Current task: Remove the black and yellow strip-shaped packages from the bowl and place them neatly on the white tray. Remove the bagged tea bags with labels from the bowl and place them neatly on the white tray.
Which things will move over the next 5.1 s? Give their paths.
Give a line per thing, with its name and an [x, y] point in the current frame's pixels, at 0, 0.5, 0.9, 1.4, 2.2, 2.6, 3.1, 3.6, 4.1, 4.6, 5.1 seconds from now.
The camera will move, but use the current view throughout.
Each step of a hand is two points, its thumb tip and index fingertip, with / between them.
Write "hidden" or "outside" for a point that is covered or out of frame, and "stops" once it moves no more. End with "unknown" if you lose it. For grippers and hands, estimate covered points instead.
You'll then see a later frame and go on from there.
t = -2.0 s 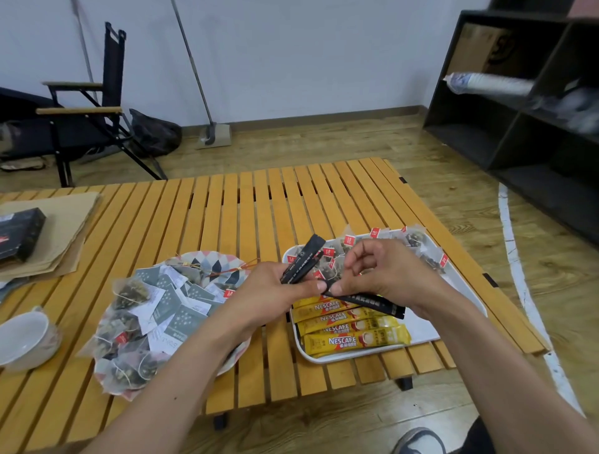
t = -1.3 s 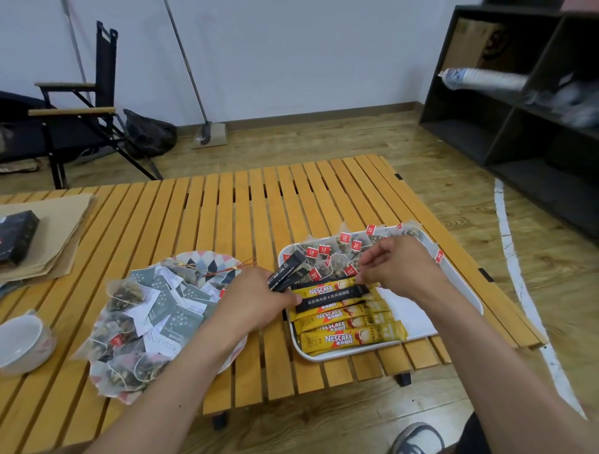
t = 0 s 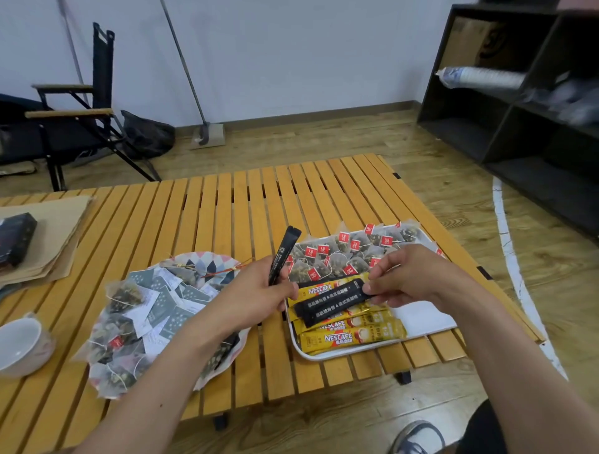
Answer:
black coffee stick packet: [335, 306] [334, 307] [334, 307] [334, 307] [342, 320] stops
black coffee stick packet: [283, 256] [304, 278] [316, 282] [332, 295] stops
bunch of grey-and-white tea sachets: [165, 305] [165, 305] [165, 305] [165, 305] [165, 305] [165, 305] [165, 305] [149, 311] [152, 306] [155, 297] [157, 280]
left hand: [294, 281]/[284, 284] [299, 277]/[314, 291] [314, 300]/[316, 271] [312, 296]/[307, 291] [335, 330]/[334, 308] [329, 323]/[333, 301] [185, 275]/[182, 272] [130, 295]/[139, 276] [148, 319]/[161, 277] [153, 300]/[162, 284] [123, 251]/[116, 249]
right hand: [366, 293]/[373, 282] [352, 272]/[368, 271] [353, 281]/[352, 267] [367, 293]/[366, 282] [374, 314]/[384, 299] [363, 311]/[366, 294] [283, 275]/[288, 275] [159, 344]/[208, 285] [161, 325]/[182, 301] [160, 309]/[172, 284] [193, 283]/[194, 261]

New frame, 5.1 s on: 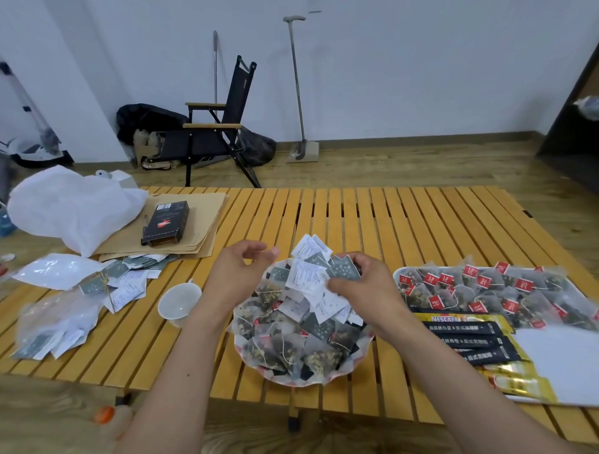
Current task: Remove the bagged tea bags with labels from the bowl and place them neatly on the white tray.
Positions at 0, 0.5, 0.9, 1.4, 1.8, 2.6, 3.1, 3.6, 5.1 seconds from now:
bunch of grey-and-white tea sachets: [316, 276] [321, 278] [344, 267] [406, 279] [497, 294] [499, 283] [511, 287] [509, 285] [518, 301]
grey-and-white tea sachet: hidden hidden hidden hidden [523, 309] [555, 348] [543, 348] [547, 349] [572, 351]
left hand: [277, 245]/[266, 242] [310, 269]/[299, 242] [334, 252]/[317, 232] [408, 278]/[381, 249] [489, 295]/[464, 255] [483, 276]/[449, 247] [492, 282]/[457, 250] [492, 282]/[456, 250] [512, 311]/[473, 268]
right hand: [328, 285]/[331, 266] [328, 284]/[336, 266] [349, 264]/[365, 234] [422, 265]/[418, 261] [520, 294]/[527, 296] [567, 355]/[569, 357] [546, 349]/[555, 351] [548, 347]/[570, 357] [535, 318]/[541, 305]

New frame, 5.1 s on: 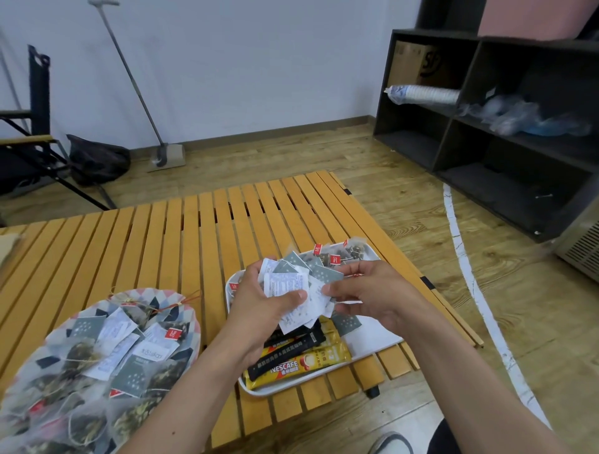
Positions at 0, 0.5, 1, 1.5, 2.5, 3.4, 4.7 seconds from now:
bunch of grey-and-white tea sachets: [293, 290] [274, 274] [278, 275] [282, 277] [299, 292] [292, 287] [275, 276]
grey-and-white tea sachet: [326, 279] [353, 276] [365, 304] [358, 308] stops
grey-and-white tea sachet: hidden hidden hidden hidden [326, 277] [376, 302] [374, 305]
left hand: [307, 294]/[279, 261] [284, 280]/[258, 246] [288, 282]/[261, 246] [291, 284]/[263, 247] [306, 299]/[289, 258] [303, 295]/[281, 257] [290, 281]/[264, 248]
right hand: [324, 295]/[332, 280] [355, 282]/[354, 261] [371, 308]/[380, 303] [360, 314]/[374, 311] [323, 269]/[322, 260] [378, 306]/[391, 299] [346, 276]/[346, 268]

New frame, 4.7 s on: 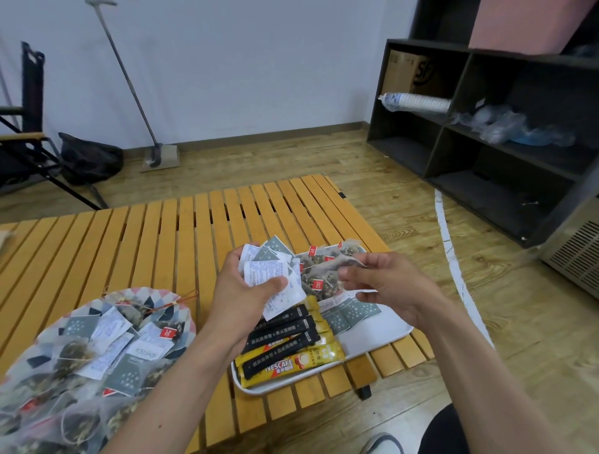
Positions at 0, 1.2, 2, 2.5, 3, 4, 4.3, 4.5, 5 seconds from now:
bunch of grey-and-white tea sachets: [271, 276] [277, 278] [278, 278] [271, 264] [267, 265] [274, 271] [276, 272] [277, 273] [284, 279]
grey-and-white tea sachet: [341, 265] [385, 299] [379, 303] [380, 303] [381, 304] hidden hidden hidden hidden
grey-and-white tea sachet: hidden hidden hidden [302, 289] [328, 263] [339, 316] [335, 315] stops
left hand: [286, 281]/[261, 248] [291, 283]/[265, 249] [291, 283]/[267, 249] [283, 273]/[260, 247] [277, 271]/[251, 244] [285, 277]/[262, 248] [288, 279]/[265, 249] [288, 280]/[265, 249] [312, 294]/[285, 262]
right hand: [341, 277]/[341, 268] [378, 298]/[406, 289] [367, 294]/[375, 293] [317, 291]/[322, 277] [337, 268]/[339, 265] [329, 306]/[345, 292] [346, 315]/[347, 304] [345, 313]/[346, 304] [305, 276]/[313, 276]

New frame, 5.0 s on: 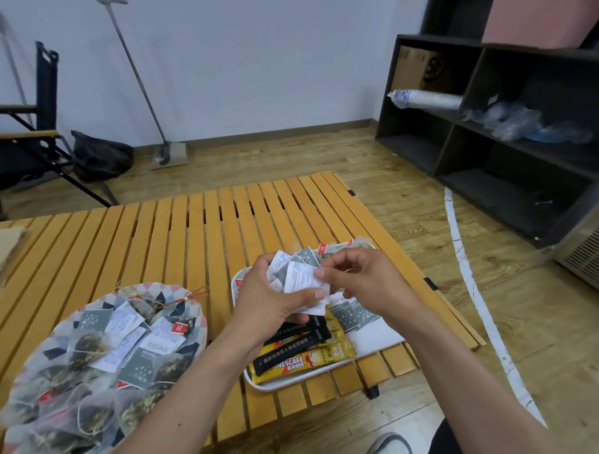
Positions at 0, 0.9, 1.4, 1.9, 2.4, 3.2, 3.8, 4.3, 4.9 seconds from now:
grey-and-white tea sachet: [306, 286] [372, 303] [368, 309] [362, 309] stops
grey-and-white tea sachet: hidden hidden hidden hidden [315, 286] [393, 300] [380, 302] [376, 302] hidden
left hand: [324, 291]/[296, 260] [299, 273]/[283, 248] [298, 270]/[281, 246] [295, 279]/[288, 251] [324, 298]/[303, 264] [299, 271]/[288, 255] [300, 282]/[292, 258] [300, 283]/[292, 257] [311, 276]/[299, 261]
right hand: [316, 273]/[324, 274] [369, 300]/[385, 283] [357, 292]/[374, 297] [367, 302]/[369, 299] [311, 279]/[326, 265] [403, 298]/[405, 295] [381, 301]/[390, 296] [374, 333]/[376, 318] [329, 292]/[340, 290]

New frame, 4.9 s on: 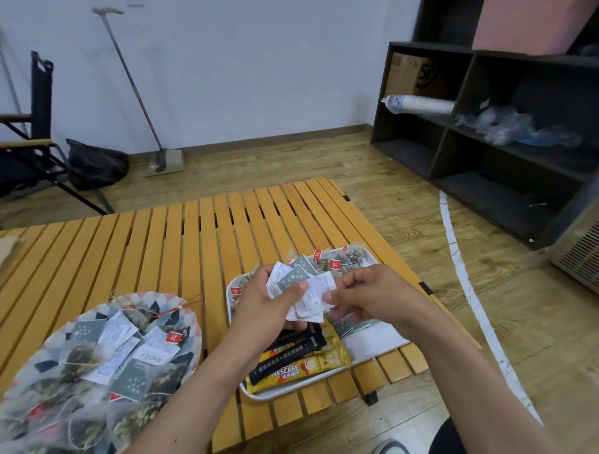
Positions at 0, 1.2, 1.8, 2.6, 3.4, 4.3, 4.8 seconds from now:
bunch of grey-and-white tea sachets: [293, 286] [295, 287] [295, 287] [295, 287] [280, 280] [292, 287] [289, 287]
grey-and-white tea sachet: [316, 293] [394, 299] [391, 302] [387, 299] hidden hidden hidden
grey-and-white tea sachet: hidden [296, 284] [295, 284] [296, 285] [350, 307] [339, 320] [339, 320]
grey-and-white tea sachet: hidden hidden hidden hidden hidden [311, 292] [365, 303]
left hand: [306, 283]/[294, 268] [300, 286]/[289, 268] [299, 286]/[288, 266] [299, 286]/[288, 265] [279, 273]/[277, 264] [312, 299]/[297, 274] [296, 290]/[280, 260]
right hand: [323, 299]/[334, 296] [394, 298]/[394, 285] [397, 306]/[396, 297] [410, 310]/[390, 302] [359, 303]/[360, 300] [318, 263]/[324, 282] [359, 313]/[375, 287]

